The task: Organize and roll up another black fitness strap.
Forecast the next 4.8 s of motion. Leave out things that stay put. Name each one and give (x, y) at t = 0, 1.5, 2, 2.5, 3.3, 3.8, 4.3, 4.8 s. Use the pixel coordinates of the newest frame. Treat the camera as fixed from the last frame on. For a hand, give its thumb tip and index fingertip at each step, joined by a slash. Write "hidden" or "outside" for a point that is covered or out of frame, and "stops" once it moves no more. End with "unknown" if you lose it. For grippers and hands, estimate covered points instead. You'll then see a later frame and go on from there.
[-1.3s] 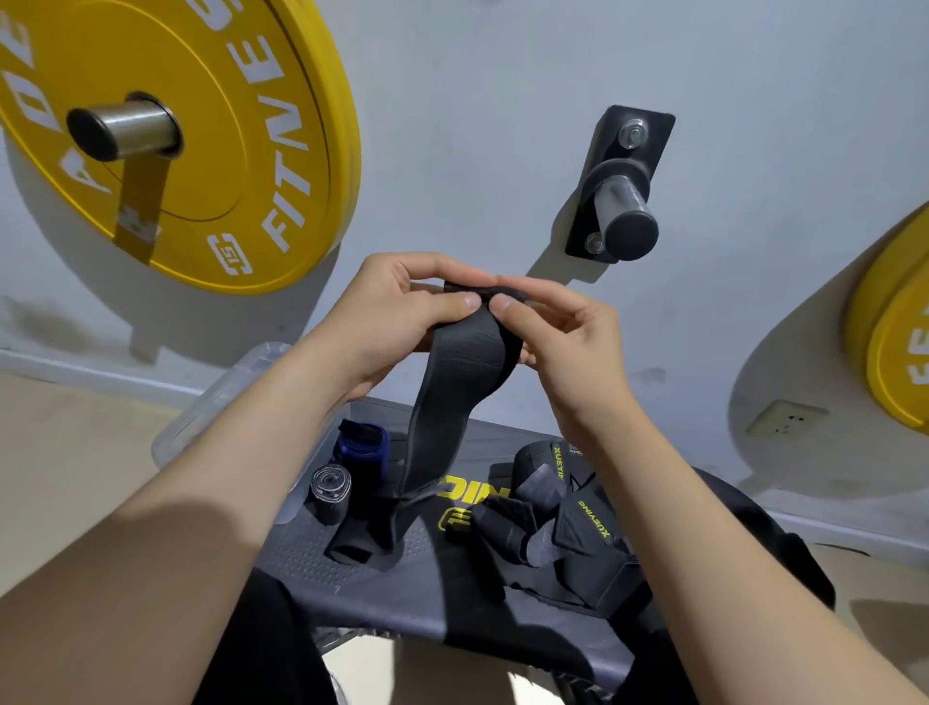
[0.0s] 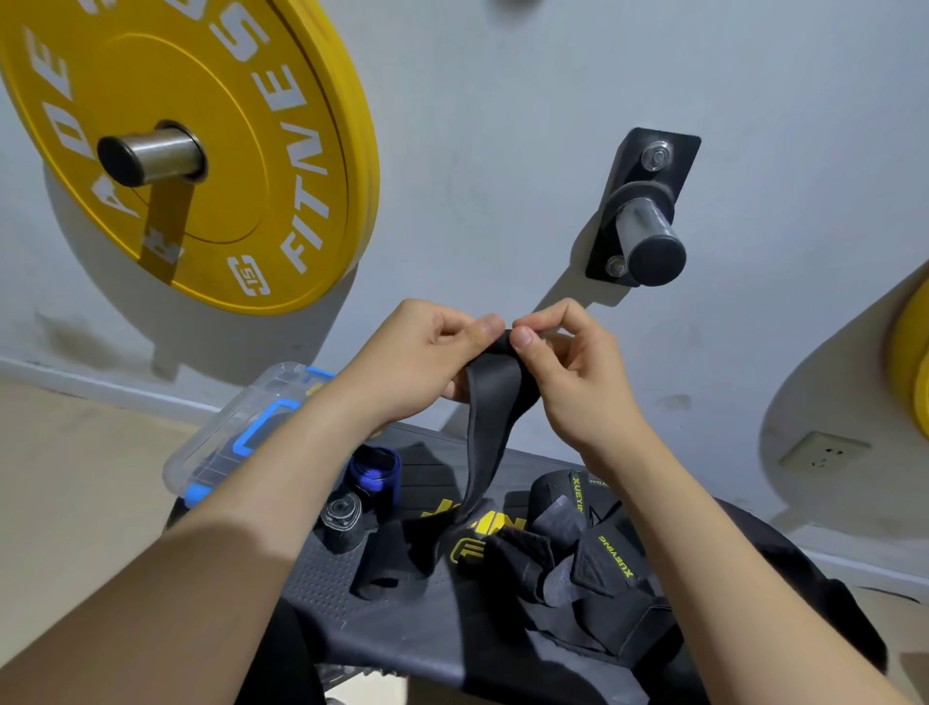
black fitness strap: (493, 390) (485, 381) (484, 378) (481, 379) (483, 371) (478, 381) (484, 400) (478, 372)
left hand: (492, 325)/(495, 353) (489, 292)/(498, 323) (486, 289)/(490, 333) (492, 286)/(492, 323) (491, 305)/(491, 307) (487, 303)/(490, 314) (492, 303)/(481, 339) (482, 310)/(491, 327)
right hand: (517, 332)/(521, 338) (506, 316)/(512, 317) (508, 318)/(499, 322) (500, 320)/(496, 319) (498, 346)/(510, 333) (499, 330)/(506, 324) (524, 306)/(481, 326) (502, 330)/(498, 322)

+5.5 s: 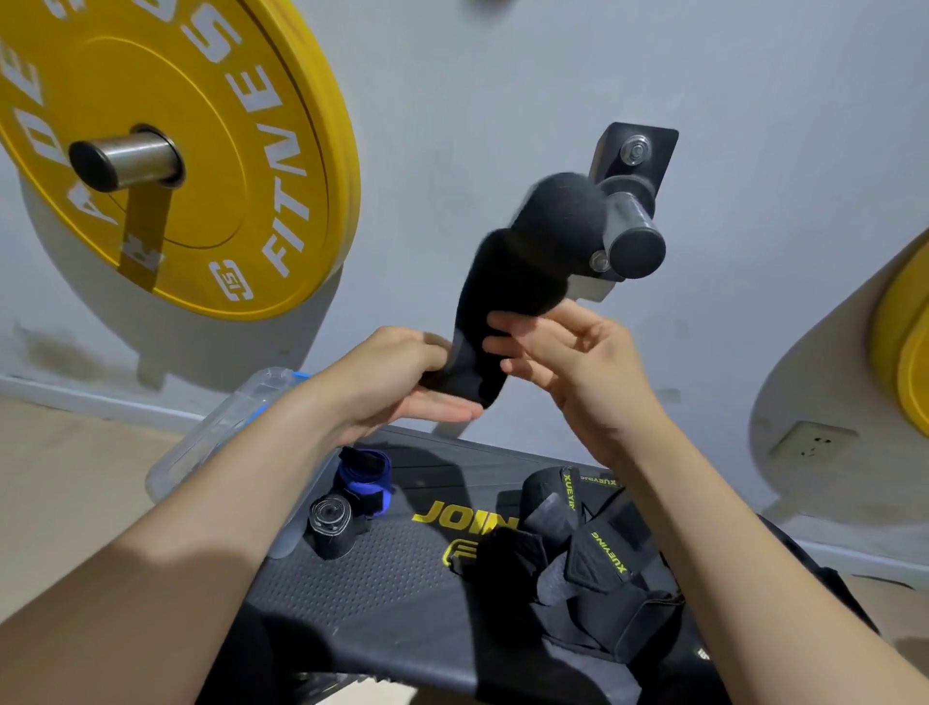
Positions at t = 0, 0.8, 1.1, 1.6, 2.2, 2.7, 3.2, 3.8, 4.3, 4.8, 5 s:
black fitness strap: (501, 298) (488, 353) (490, 328) (482, 336) (483, 359) (474, 353) (481, 366) (476, 390) (423, 448) (368, 523) (365, 525)
left hand: (439, 372)/(473, 371) (491, 389)/(471, 339) (490, 339)/(469, 367) (491, 344)/(479, 344) (472, 388)/(459, 324) (478, 322)/(464, 367) (494, 373)/(490, 323) (476, 414)/(506, 335) (375, 450)/(395, 398) (334, 504)/(344, 487) (337, 506)/(345, 488)
right hand: (517, 333)/(507, 313) (495, 342)/(483, 333) (502, 325)/(523, 349) (495, 337)/(497, 348) (492, 334)/(480, 348) (479, 342)/(484, 362) (492, 346)/(494, 360) (456, 401)/(451, 402) (420, 469)/(407, 424) (380, 544)/(389, 527) (378, 553)/(392, 527)

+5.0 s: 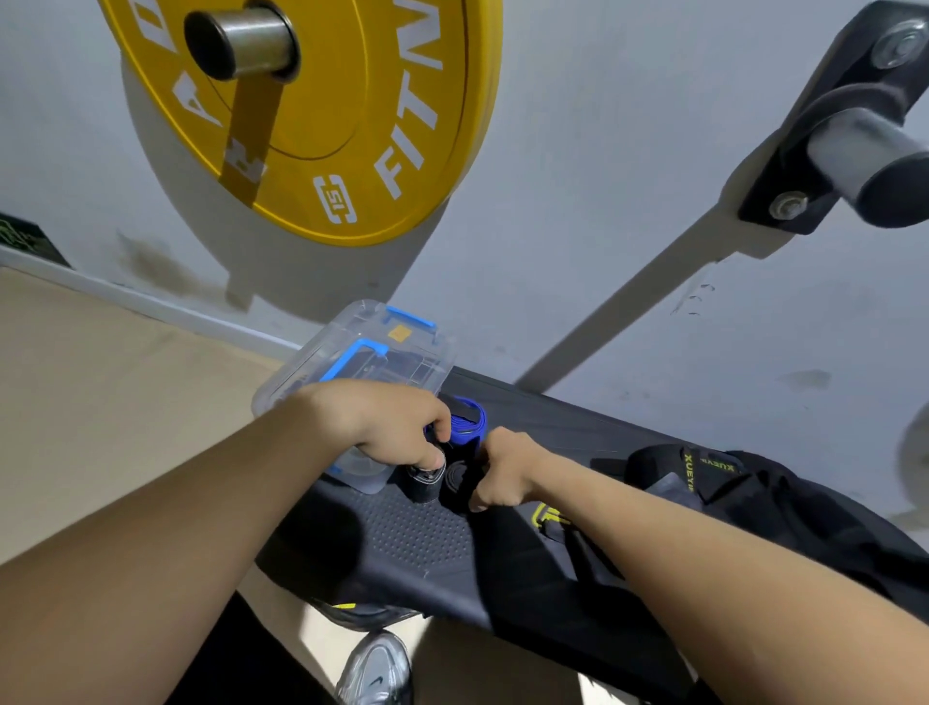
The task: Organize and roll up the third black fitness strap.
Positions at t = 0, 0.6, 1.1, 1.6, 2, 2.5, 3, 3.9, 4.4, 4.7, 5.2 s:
black fitness strap: (462, 477) hidden hidden hidden hidden hidden hidden hidden hidden hidden (493, 504)
black fitness strap with yellow lettering: (716, 555) (716, 555) (716, 555) (716, 530) (755, 511) (778, 499) (743, 453) (766, 372) (798, 415) (754, 394) (715, 350)
black fitness strap with yellow lettering: (674, 471) (674, 471) (674, 471) (701, 507) (687, 499) (701, 531) (701, 531) (744, 529) (795, 560) (730, 555) (704, 552)
black padded fitness wrap: (631, 553) (631, 553) (631, 553) (631, 553) (631, 553) (631, 553) (631, 553) (631, 553) (699, 610) (678, 617) (687, 601)
left hand: (441, 456)/(445, 436) (534, 477)/(531, 457) (668, 496)/(683, 448) (694, 485)/(683, 462) (671, 466)/(667, 433) (812, 460)/(802, 478) (725, 427)/(734, 458) (683, 415)/(678, 402) (739, 397)/(797, 372) (726, 378)/(783, 355) (687, 330)/(695, 305)
right hand: (473, 506)/(491, 483) (610, 420)/(599, 430) (819, 543)/(807, 561) (759, 526)/(773, 506) (809, 459)/(780, 442) (803, 429)/(772, 384) (771, 533)/(759, 450) (858, 431)/(867, 452) (874, 348)/(813, 378) (778, 494)/(760, 484) (765, 413)/(753, 404)

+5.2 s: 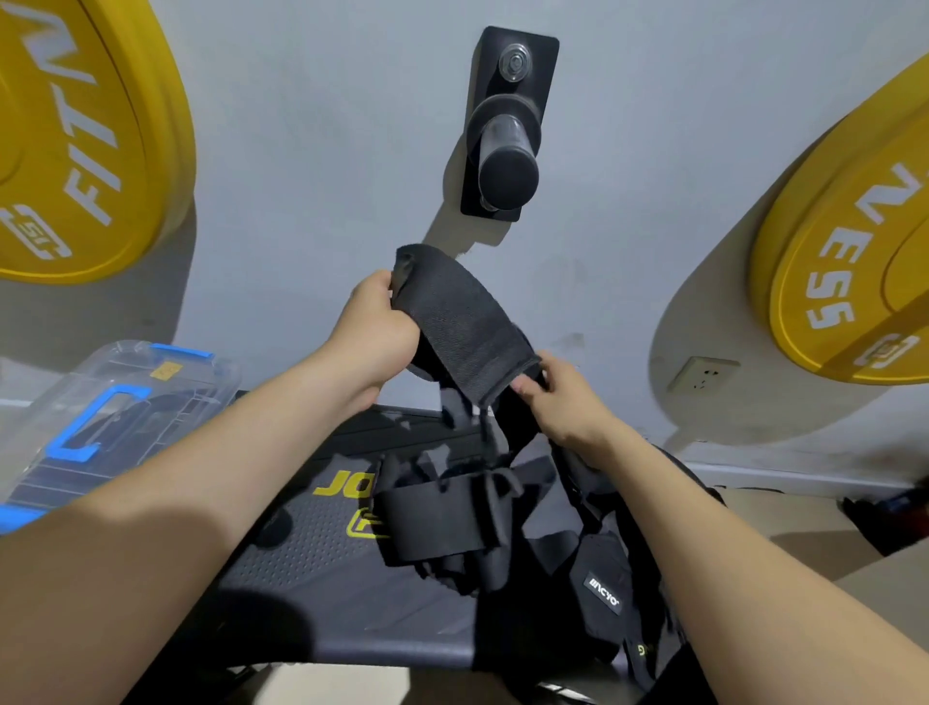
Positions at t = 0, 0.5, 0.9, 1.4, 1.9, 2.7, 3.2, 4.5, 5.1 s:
black fitness strap with yellow lettering: (462, 331) (490, 381) (445, 362) (357, 451) (331, 450) (264, 499) (253, 491) (269, 539) (394, 538)
black fitness strap with yellow lettering: (436, 516) (401, 536) (394, 577) hidden hidden (365, 539) (391, 513) (445, 455) (522, 486)
black padded fitness wrap: (467, 564) (507, 560) (537, 604) outside (517, 616) (525, 597) stops
left hand: (417, 318)/(423, 294) (435, 429)/(451, 347) (433, 388)/(400, 365) (379, 373)/(365, 356) (244, 250)/(234, 345) (319, 366)/(308, 378) (292, 366)/(285, 375) (321, 399)/(282, 408) (423, 402)/(396, 427)
right hand: (515, 378)/(509, 373) (594, 304)/(580, 312) (532, 358)/(537, 364) (531, 532)/(456, 494) (428, 589)/(414, 546) (397, 490)/(398, 496) (443, 470)/(438, 469) (457, 465)/(471, 456) (559, 489)/(569, 495)

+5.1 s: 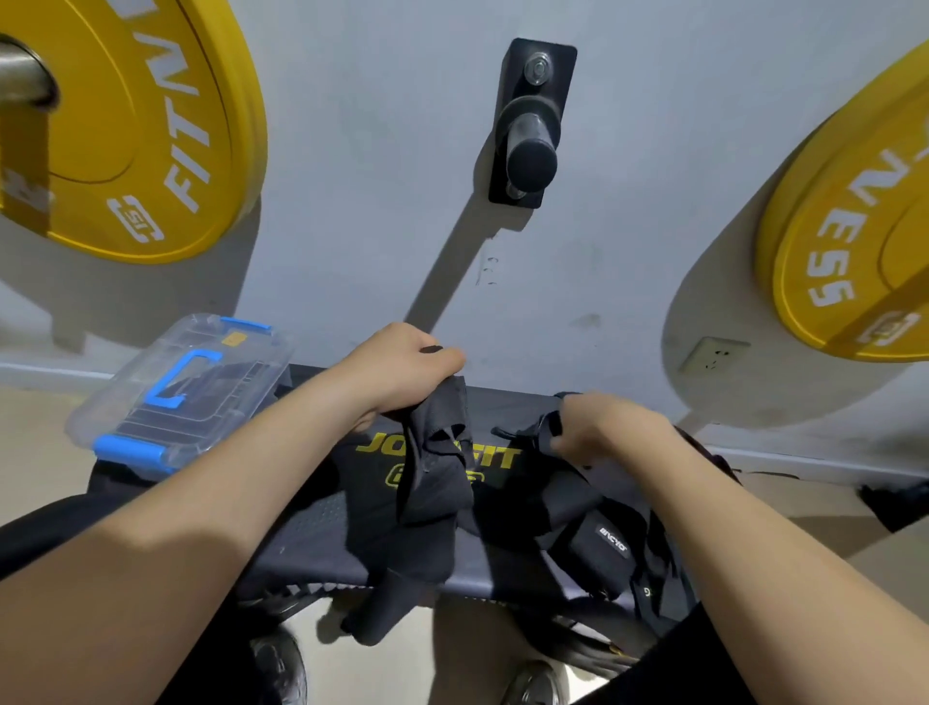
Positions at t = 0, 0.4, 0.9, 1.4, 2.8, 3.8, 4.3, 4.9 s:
black fitness strap with yellow lettering: (433, 465) (422, 434) (404, 437) (400, 415) (458, 483) (437, 427) (421, 421) (437, 440)
black fitness strap with yellow lettering: (540, 433) (580, 418) (580, 418) (580, 418) (580, 418) (580, 418) (580, 418) hidden
left hand: (457, 356)/(434, 375) (413, 329)/(388, 369) (377, 371)/(384, 350) (365, 405)/(405, 342) (452, 381)/(435, 422) (400, 396)/(426, 362) (412, 340)/(418, 349) (425, 350)/(417, 356)
right hand: (573, 441)/(582, 445) (412, 450)/(469, 454) (405, 385)/(482, 396) (390, 414)/(415, 430) (417, 427)/(436, 436) (452, 346)/(445, 368) (426, 352)/(453, 356) (428, 357)/(424, 387)

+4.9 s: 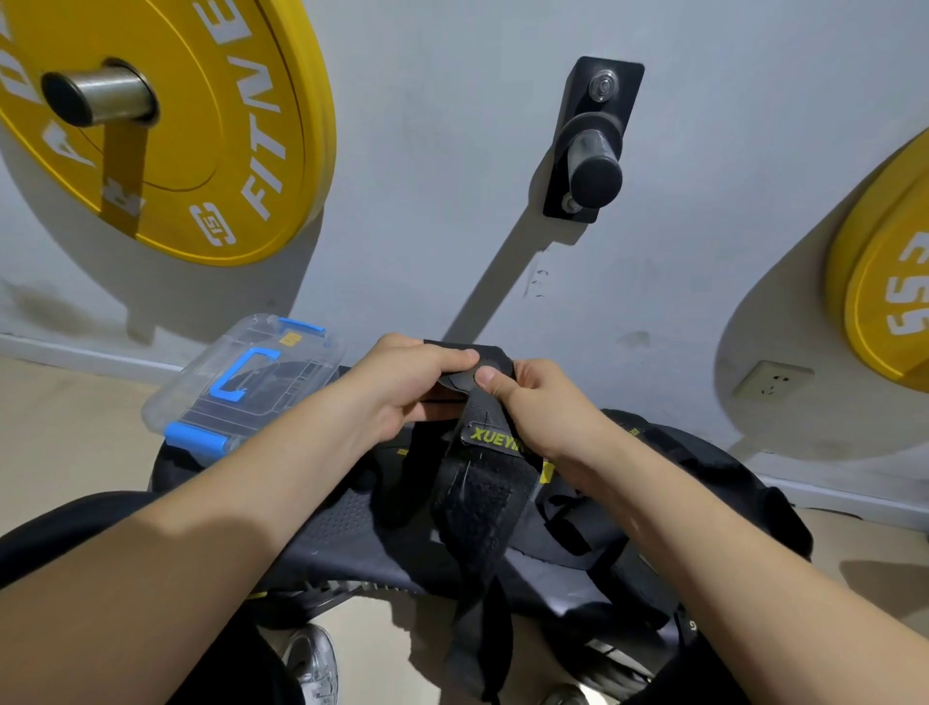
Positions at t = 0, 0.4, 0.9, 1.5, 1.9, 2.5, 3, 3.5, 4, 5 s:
black fitness strap with yellow lettering: (486, 451) (502, 447) (487, 398) (473, 368) (451, 351) (469, 312) (473, 304) (468, 312) (472, 325) (455, 315)
left hand: (478, 360)/(469, 365) (462, 388)/(516, 350) (431, 373)/(416, 394) (472, 355)/(470, 356) (454, 284)/(455, 280) (478, 267)/(484, 245) (483, 266)/(490, 252) (472, 261)/(488, 247) (471, 283)/(476, 267) (452, 256)/(477, 265)
right hand: (482, 367)/(475, 397) (502, 342)/(496, 386) (516, 344)/(498, 338) (501, 297)/(485, 312) (469, 367)/(467, 371) (486, 284)/(495, 242) (499, 251)/(508, 253) (497, 271)/(499, 263) (488, 280)/(495, 278) (511, 259)/(485, 251)

